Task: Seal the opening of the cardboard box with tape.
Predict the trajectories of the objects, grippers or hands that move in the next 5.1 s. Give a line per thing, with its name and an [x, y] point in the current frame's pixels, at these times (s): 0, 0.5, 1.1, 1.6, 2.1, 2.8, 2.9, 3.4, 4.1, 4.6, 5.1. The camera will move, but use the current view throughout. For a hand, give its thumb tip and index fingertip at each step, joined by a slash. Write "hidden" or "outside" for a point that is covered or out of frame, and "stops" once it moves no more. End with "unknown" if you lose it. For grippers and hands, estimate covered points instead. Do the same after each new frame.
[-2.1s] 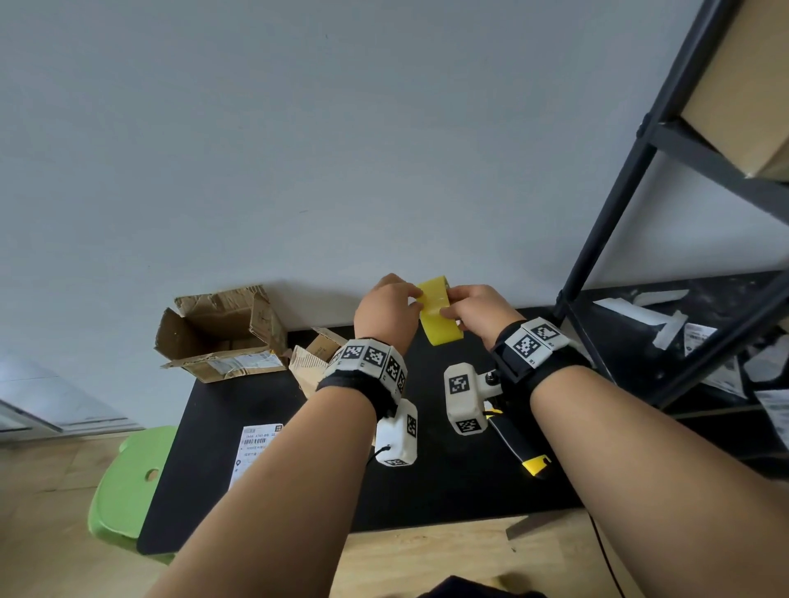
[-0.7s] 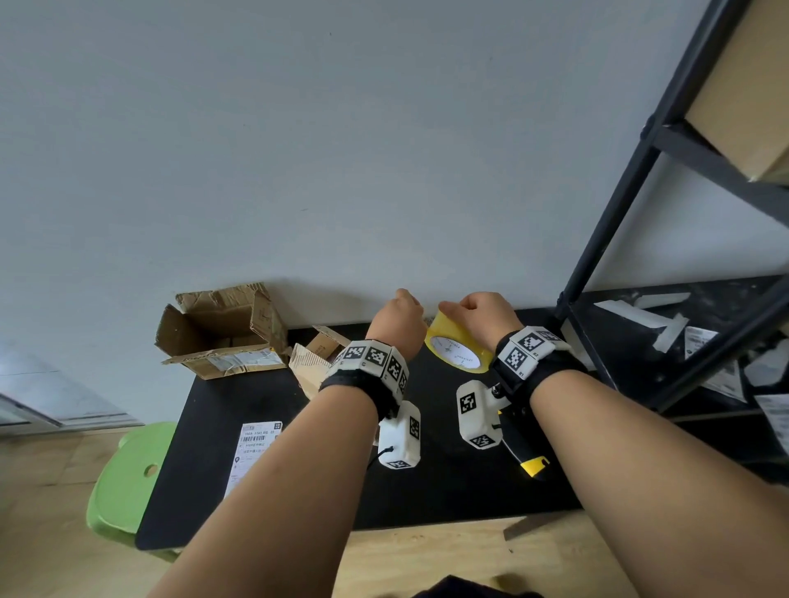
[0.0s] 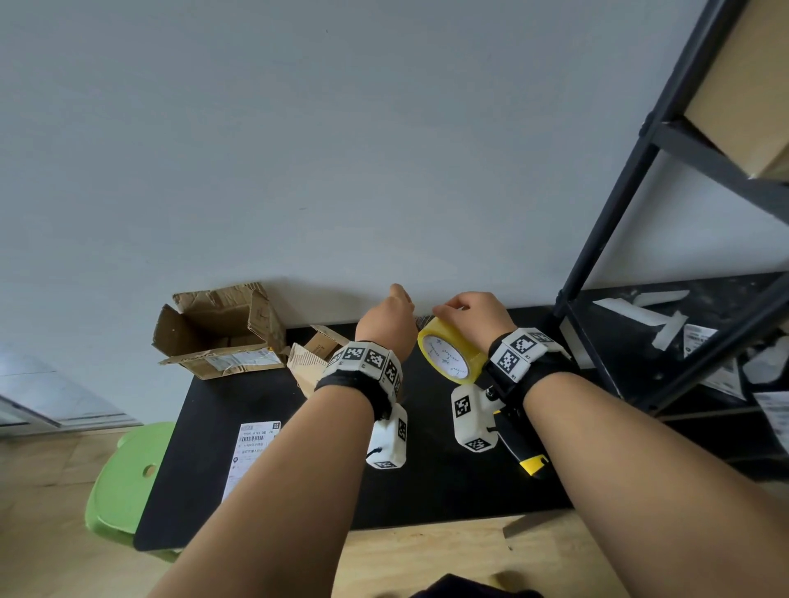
yellow tape roll: [450, 350] [454, 353] [402, 352] [382, 369] [385, 358] [402, 377] [399, 377] [393, 373] [404, 380] [387, 375] [386, 373]
small cardboard box with folded flaps: [314, 359] [314, 359] [355, 384] [346, 384] [367, 386] [378, 392] stops
left hand: [400, 310]/[402, 306] [402, 306]/[399, 304] [313, 363]/[326, 335] [320, 369]/[321, 332] [348, 370]/[348, 340] [348, 362]/[361, 352] [341, 353]/[355, 354] [349, 343]/[348, 354] [333, 334]/[331, 348] [334, 349]/[323, 363] [350, 367]/[344, 375]
right hand: [436, 304]/[442, 312] [438, 312]/[438, 316] [389, 307]/[390, 315] [366, 326]/[372, 338] [375, 319]/[384, 326] [391, 337]/[392, 349] [385, 337]/[386, 348] [366, 334]/[389, 353] [391, 356]/[407, 364] [375, 346]/[392, 356] [380, 341]/[391, 349]

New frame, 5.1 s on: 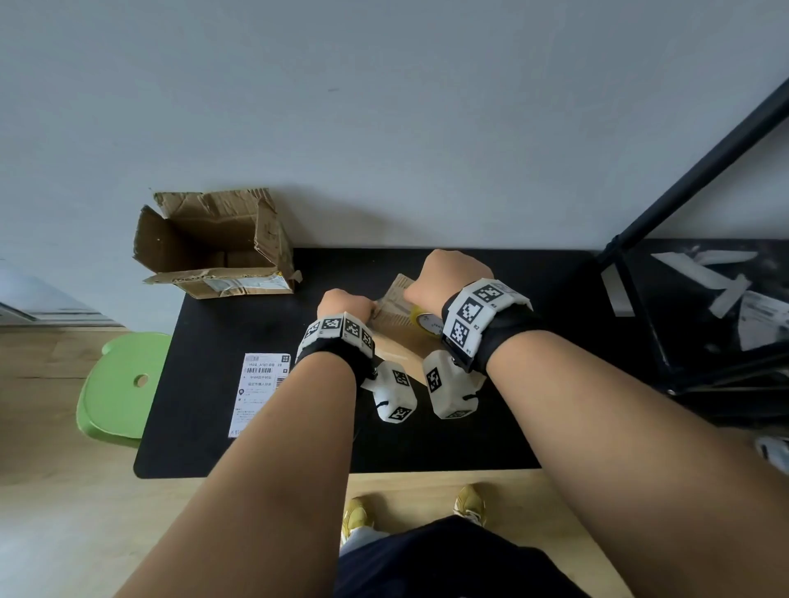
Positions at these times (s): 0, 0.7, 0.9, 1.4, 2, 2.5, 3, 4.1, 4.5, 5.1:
yellow tape roll: [427, 321] [425, 322] [428, 318] [449, 320] [492, 349] [515, 370] [513, 382] [487, 346] [494, 348] [505, 344]
small cardboard box with folded flaps: [401, 327] [401, 327] [401, 327] [426, 349] [429, 342] [435, 342] [436, 343] [421, 320] stops
left hand: [375, 304]/[366, 312] [353, 320]/[368, 312] [360, 304]/[383, 287] [372, 336]/[399, 281] [385, 338]/[391, 291] [391, 334]/[394, 292] [388, 336]/[393, 291] [441, 332]/[435, 297] [451, 332]/[450, 301] [464, 312]/[463, 284]
right hand: [421, 282]/[435, 293] [420, 284]/[437, 298] [418, 276]/[437, 291] [433, 287]/[457, 308] [486, 322]/[498, 329] [501, 335]/[518, 348] [518, 356]/[529, 370] [480, 324]/[500, 340] [478, 327]/[505, 349] [504, 335]/[514, 344]

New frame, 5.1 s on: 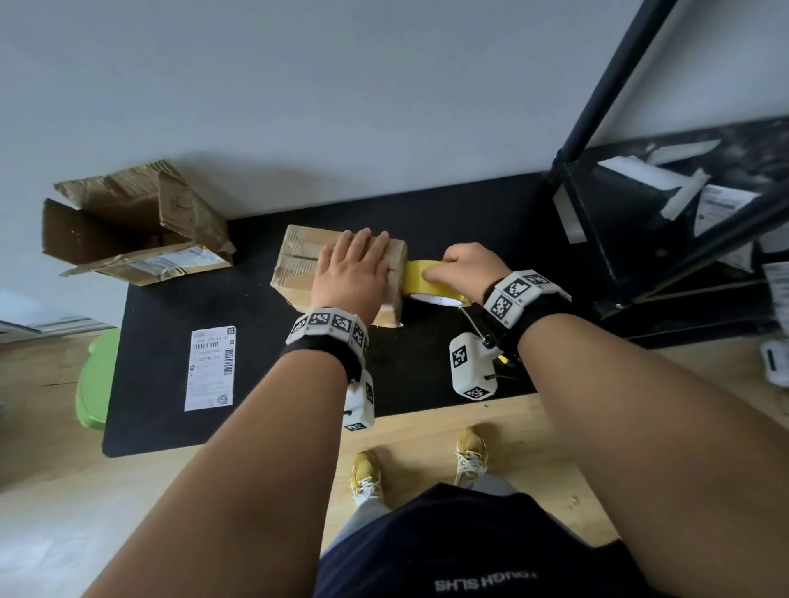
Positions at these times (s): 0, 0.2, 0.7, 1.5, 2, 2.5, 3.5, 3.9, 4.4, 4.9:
yellow tape roll: [432, 282] [422, 272] [404, 269] [424, 267] stops
small cardboard box with folded flaps: [338, 274] [332, 286] [325, 294] [321, 299] stops
black and yellow utility knife: [488, 339] [488, 339] [488, 339] [483, 320] [482, 290] [462, 237] [430, 304] [452, 257] [490, 272] [514, 293]
left hand: [382, 255]/[382, 227] [373, 261]/[363, 234] [373, 261]/[354, 242] [387, 265]/[363, 249] [384, 266]/[365, 251] [369, 249]/[352, 233] [372, 266]/[351, 239] [372, 267]/[350, 238] [390, 268]/[353, 240] [388, 267]/[352, 241]
right hand: [425, 273]/[441, 280] [417, 266]/[426, 264] [408, 257]/[400, 249] [467, 309]/[488, 292] [474, 303]/[490, 290] [458, 250]/[450, 241] [436, 295]/[406, 273] [451, 260]/[446, 250] [484, 295]/[492, 282] [470, 246]/[468, 230]

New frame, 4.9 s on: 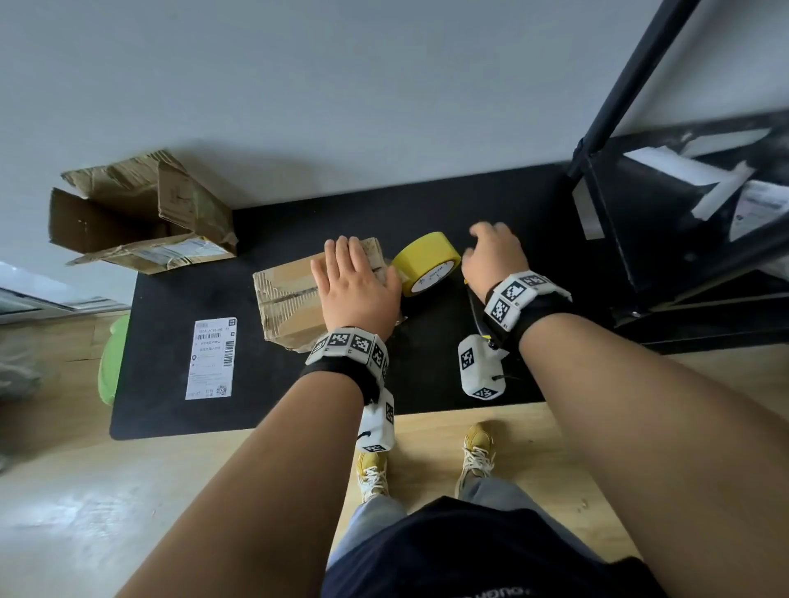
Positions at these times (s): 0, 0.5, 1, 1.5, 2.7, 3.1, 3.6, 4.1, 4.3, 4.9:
yellow tape roll: [427, 263] [415, 270] [435, 253] [442, 241] [447, 243] [425, 239] [438, 241] [429, 234] [428, 237] [421, 227]
small cardboard box with folded flaps: [316, 295] [316, 295] [316, 295] [316, 295] [316, 295] [327, 290] [306, 281] [242, 308] stops
left hand: [386, 266]/[350, 237] [395, 274]/[351, 235] [391, 255]/[361, 242] [380, 262]/[365, 254] [411, 278]/[353, 224] [371, 310]/[354, 226] [388, 240]/[376, 213] [399, 222]/[397, 203] [398, 227]/[399, 215] [392, 220]/[405, 191]
right hand: [474, 245]/[474, 227] [424, 262]/[414, 250] [446, 255]/[431, 238] [451, 253]/[446, 240] [453, 250]/[453, 232] [442, 240]/[439, 232] [460, 225]/[455, 242] [439, 230]/[428, 212] [438, 233]/[426, 216] [431, 231]/[418, 209]

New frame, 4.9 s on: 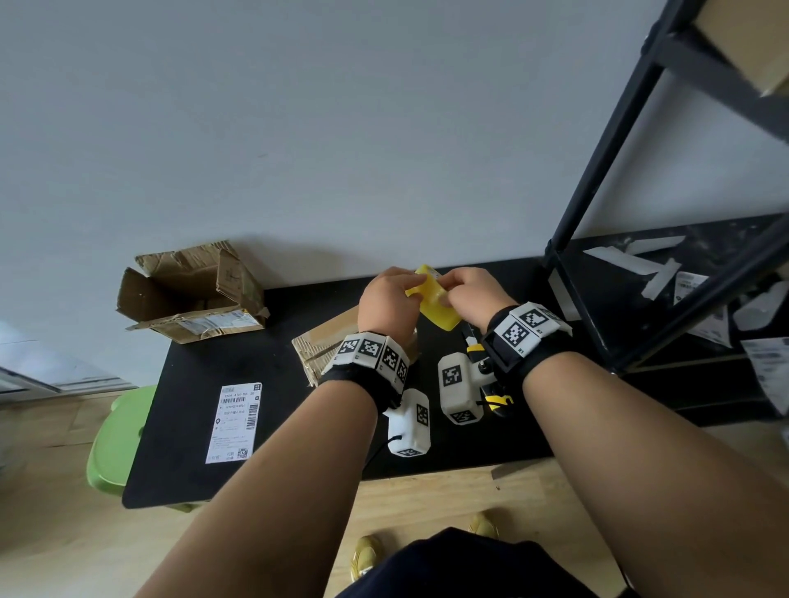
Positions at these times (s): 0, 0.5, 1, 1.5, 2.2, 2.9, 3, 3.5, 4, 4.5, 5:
yellow tape roll: [435, 300] [428, 294] [431, 288] [436, 286] [435, 295] [438, 295] [442, 298] [443, 308] [438, 311] [458, 333] [462, 349]
left hand: [415, 293]/[424, 272] [392, 266]/[388, 271] [421, 284]/[396, 261] [428, 284]/[407, 268] [416, 277]/[425, 264] [417, 266]/[416, 267] [414, 269]/[416, 268] [417, 278]/[408, 278] [410, 289]/[417, 293] [415, 285]/[420, 299] [394, 287]/[399, 301]
right hand: [446, 301]/[433, 285] [443, 293]/[430, 280] [443, 274]/[440, 286] [460, 287]/[442, 283] [446, 294]/[425, 279] [429, 281]/[424, 278] [428, 278]/[428, 278] [441, 274]/[454, 296] [431, 276]/[450, 298] [443, 296]/[467, 317] [453, 319]/[476, 334]

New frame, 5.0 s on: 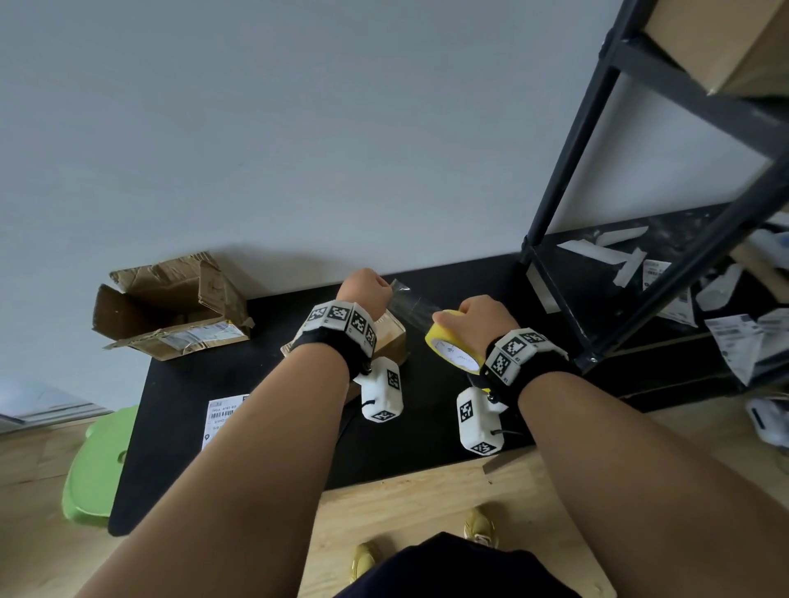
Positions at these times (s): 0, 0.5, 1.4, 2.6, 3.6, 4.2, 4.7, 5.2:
yellow tape roll: [452, 344] [444, 347] [426, 369] [426, 358] [414, 314] [431, 317] stops
small cardboard box with folded flaps: [382, 339] [382, 339] [382, 339] [370, 347] [382, 360] [398, 350] [401, 345] [401, 345]
black and yellow utility knife: [485, 391] [485, 391] [485, 391] [485, 391] [485, 391] [485, 391] [485, 391] [467, 339]
left hand: [382, 289]/[387, 302] [362, 282]/[361, 293] [360, 285]/[358, 294] [374, 307]/[369, 314] [365, 314]/[360, 338] [416, 311]/[342, 294] [405, 313]/[346, 292] [410, 305]/[345, 295]
right hand: [441, 316]/[464, 329] [432, 309]/[456, 330] [413, 329]/[433, 346] [424, 332]/[436, 342] [414, 311]/[417, 298] [458, 312]/[444, 291] [470, 332]/[472, 319] [467, 370]/[473, 346]

